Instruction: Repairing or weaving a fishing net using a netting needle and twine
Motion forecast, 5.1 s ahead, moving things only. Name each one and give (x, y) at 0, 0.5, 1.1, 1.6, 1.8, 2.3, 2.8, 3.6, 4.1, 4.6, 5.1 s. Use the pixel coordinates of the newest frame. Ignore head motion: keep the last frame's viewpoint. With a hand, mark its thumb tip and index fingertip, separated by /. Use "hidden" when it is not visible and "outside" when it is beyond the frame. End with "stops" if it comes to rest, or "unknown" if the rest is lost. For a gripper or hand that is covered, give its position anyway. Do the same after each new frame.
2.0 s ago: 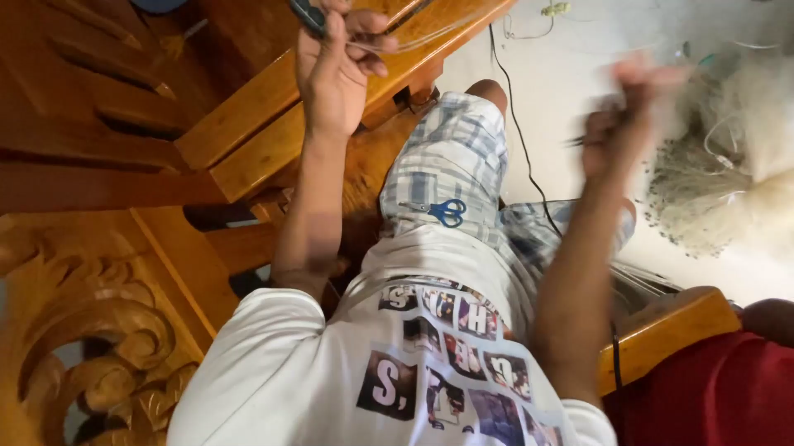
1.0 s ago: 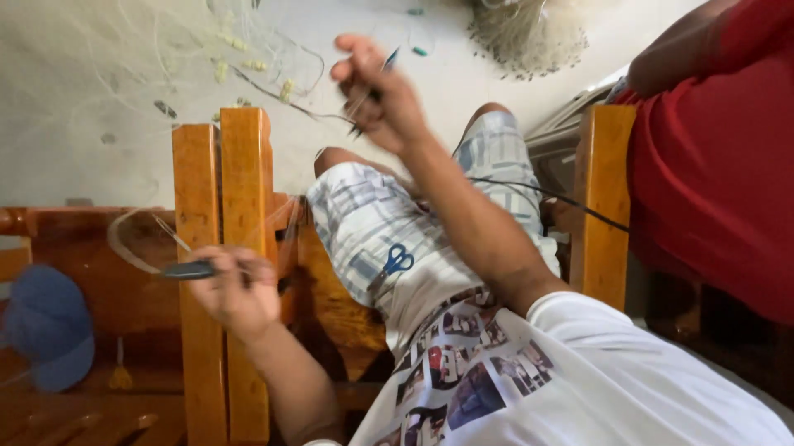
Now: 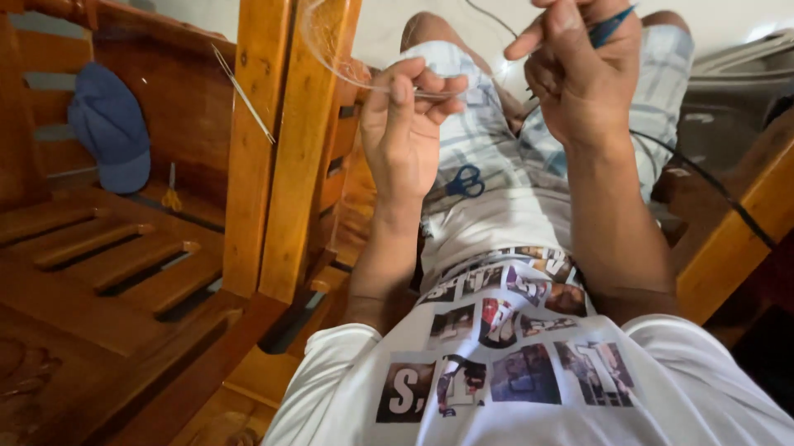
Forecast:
blue-handled scissors: (458, 186) (458, 186) (458, 186) (458, 186) (458, 186) (458, 186) (459, 173) (463, 142) (410, 149) (408, 150) (413, 145)
blue netting needle: (595, 37) (563, 76) (593, 55) (574, 41) (571, 39) (581, 45) (540, 87) (487, 141) (468, 149) (460, 169) (458, 172)
clear nylon fishing net with edge line: (397, 90) (397, 122) (445, 112) (395, 127) (390, 122) (373, 124) (385, 154) (368, 144) (373, 150) (383, 152) (391, 151)
left hand: (403, 86)/(423, 66) (387, 125)/(401, 138) (439, 108)/(425, 97) (417, 138)/(402, 125) (410, 136)/(392, 121) (375, 131)/(378, 117) (413, 153)/(413, 136) (374, 154)/(377, 140) (382, 164)/(391, 152) (387, 162)/(402, 148) (394, 159)/(410, 145)
right hand: (562, 7)/(543, 13) (508, 83)/(507, 87) (544, 52)/(562, 42) (527, 33)/(537, 38) (523, 30)/(538, 21) (534, 33)/(537, 44) (431, 179)/(439, 177) (448, 153)/(439, 141) (402, 160)/(410, 147) (408, 155)/(415, 142) (415, 143)/(414, 131)

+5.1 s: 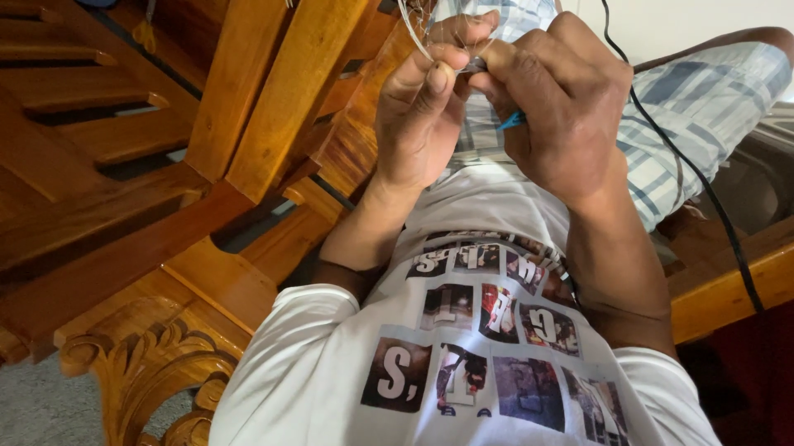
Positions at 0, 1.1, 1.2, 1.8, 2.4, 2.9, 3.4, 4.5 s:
blue-handled scissors: (476, 64) (492, 85) (492, 87) (480, 84) (512, 119) (522, 124) (463, 38) hidden
blue netting needle: (512, 121) (533, 105) (539, 109) (529, 107) (521, 63) (506, 60) (499, 52) hidden
clear nylon fishing net with edge line: (440, 64) (377, 47) (379, 48) (396, 74) (420, 71) (422, 68) (415, 51) (373, 42)
left hand: (441, 76)/(467, 65) (404, 41)/(377, 59) (405, 46)/(378, 61) (421, 71)/(400, 68) (442, 75)/(427, 67) (442, 68)/(428, 63) (437, 59)/(420, 41) (377, 56)/(364, 44)
right hand: (480, 63)/(482, 48) (484, 93)/(481, 80) (481, 94)/(490, 93) (464, 93)/(477, 88) (460, 81)/(479, 106) (456, 68)/(474, 91) (460, 51)/(448, 51) (445, 155)/(444, 154)

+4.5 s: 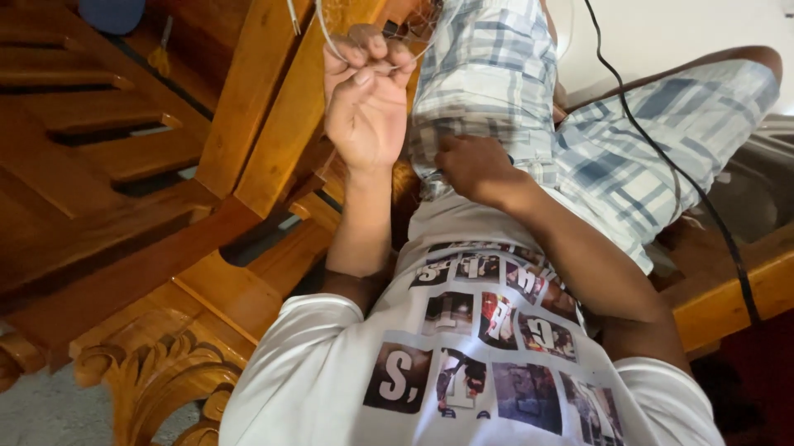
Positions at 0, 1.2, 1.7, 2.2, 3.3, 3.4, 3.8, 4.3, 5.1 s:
blue-handled scissors: hidden (509, 123) (509, 125) (510, 129) (451, 113) (448, 103) (448, 97) (448, 97) (489, 131)
blue netting needle: hidden (547, 89) (547, 92) (547, 95) (483, 137) (478, 137) (475, 137) (471, 137) (542, 108)
clear nylon fishing net with edge line: (370, 67) (427, 82) (417, 93) (440, 97) (393, 91) (397, 92) (402, 98) (405, 100) (404, 84)
left hand: (373, 79)/(361, 68) (430, 83)/(399, 78) (403, 86)/(401, 83) (447, 94)/(404, 90) (417, 93)/(375, 105) (420, 96)/(381, 108) (426, 99)/(390, 114) (430, 100)/(393, 117) (443, 76)/(387, 70)
right hand: (443, 170)/(442, 169) (494, 78)/(495, 78) (493, 82)/(496, 82) (493, 85)/(491, 85) (440, 109)/(451, 122) (444, 104)/(448, 114) (448, 106)/(447, 110) (449, 105)/(456, 122) (475, 100)/(479, 105)

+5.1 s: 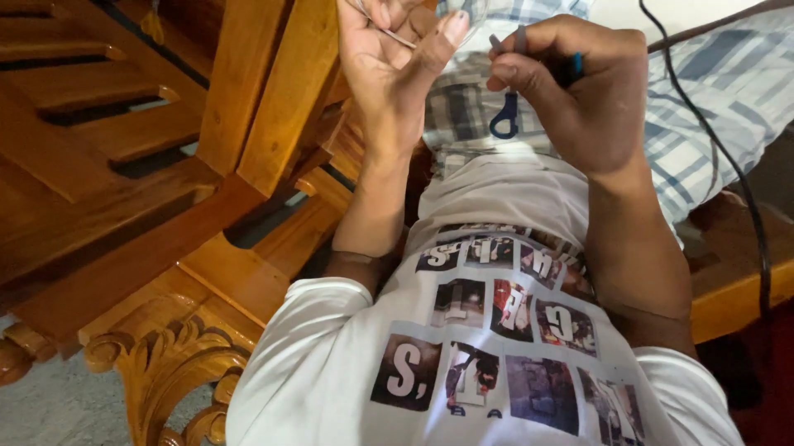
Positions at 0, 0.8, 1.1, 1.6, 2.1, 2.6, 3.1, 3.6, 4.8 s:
blue-handled scissors: (510, 97) (526, 109) (533, 95) (554, 120) (518, 128) (488, 135) stops
blue netting needle: (576, 66) (565, 53) (552, 25) (525, 27) (537, 39) (553, 54) outside outside outside
clear nylon fishing net with edge line: (409, 41) (439, 30) (439, 36) (426, 49) (355, 37) (367, 23) (416, 22) (439, 20) (436, 53)
left hand: (455, 29)/(389, 24) (472, 32)/(418, 36) (469, 34)/(419, 48) (464, 33)/(416, 36) (303, 18)/(330, 20) (344, 27)/(375, 11) (395, 24)/(415, 18) (412, 16)/(426, 2) (419, 55)/(405, 56)
right hand: (493, 59)/(498, 64) (497, 59)/(502, 83) (492, 46)/(510, 80) (484, 36)/(508, 53) (463, 135)/(462, 134) (488, 54)/(492, 30) outside outside outside/(536, 6)

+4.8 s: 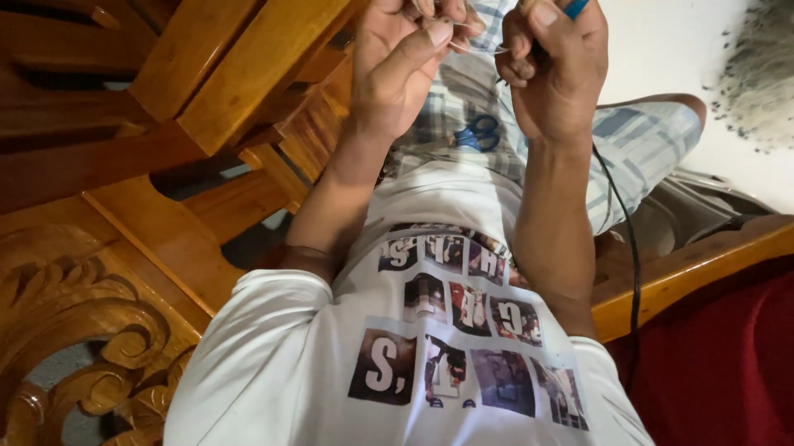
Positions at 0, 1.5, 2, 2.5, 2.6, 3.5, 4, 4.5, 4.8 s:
blue-handled scissors: (469, 136) (485, 108) (458, 21) (440, 21) (439, 22) (446, 20) (471, 16) (456, 17) (447, 11)
blue netting needle: (568, 12) (509, 87) (481, 88) (462, 90) (461, 90) (468, 84) (547, 51) (516, 72) (502, 73)
clear nylon fishing net with edge line: (453, 37) (394, 19) (403, 25) (404, 26) (404, 26) (404, 24) (399, 17) (405, 14) (415, 13)
left hand: (443, 30)/(431, 28) (417, 27)/(384, 12) (428, 37)/(394, 18) (429, 35)/(393, 20) (429, 36)/(395, 21) (431, 33)/(398, 11) (409, 29)/outside (424, 29)/(396, 8) (432, 28)/(405, 14)
right hand: (538, 11)/(533, 26) (484, 77)/(467, 55) (462, 12)/(474, 4) (492, 4)/outside (495, 4)/outside outside (463, 20)/(465, 18) (455, 40)/outside (453, 34)/outside

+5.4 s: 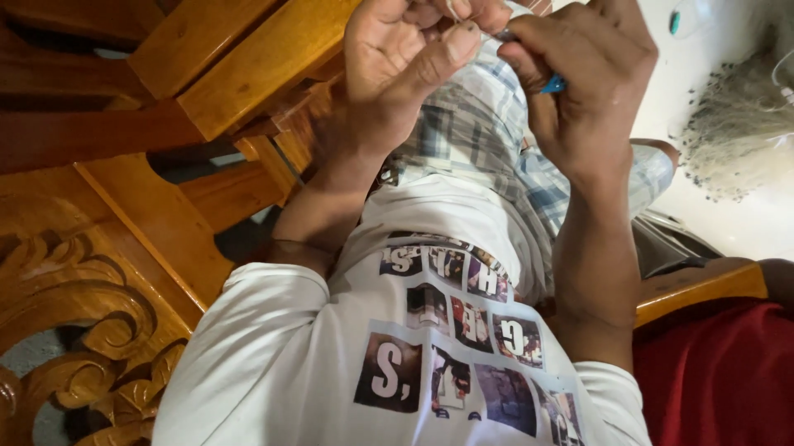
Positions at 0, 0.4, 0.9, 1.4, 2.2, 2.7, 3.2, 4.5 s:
blue-handled scissors: (506, 36) (628, 36) (589, 82) (585, 89) (563, 95) (505, 136) (472, 159) (472, 159)
blue netting needle: (553, 84) (683, 97) (613, 110) (606, 116) (583, 143) (546, 112) (521, 91) (694, 128)
clear nylon fishing net with edge line: (464, 19) (472, 18) (508, 25) (510, 30) (472, 13) outside outside (614, 80)
left hand: (471, 38)/(468, 17) (476, 42)/(469, 25) (512, 41)/(501, 34) (518, 49)/(504, 29) (478, 24)/outside outside outside (606, 87)/(593, 95)
right hand: (503, 46)/(500, 31) (575, 25)/(598, 21) (532, 51)/(553, 31) (533, 53)/(555, 37) (550, 80)/(553, 56) (414, 176)/(426, 166) (512, 102)/(512, 79) (640, 118)/(658, 101)

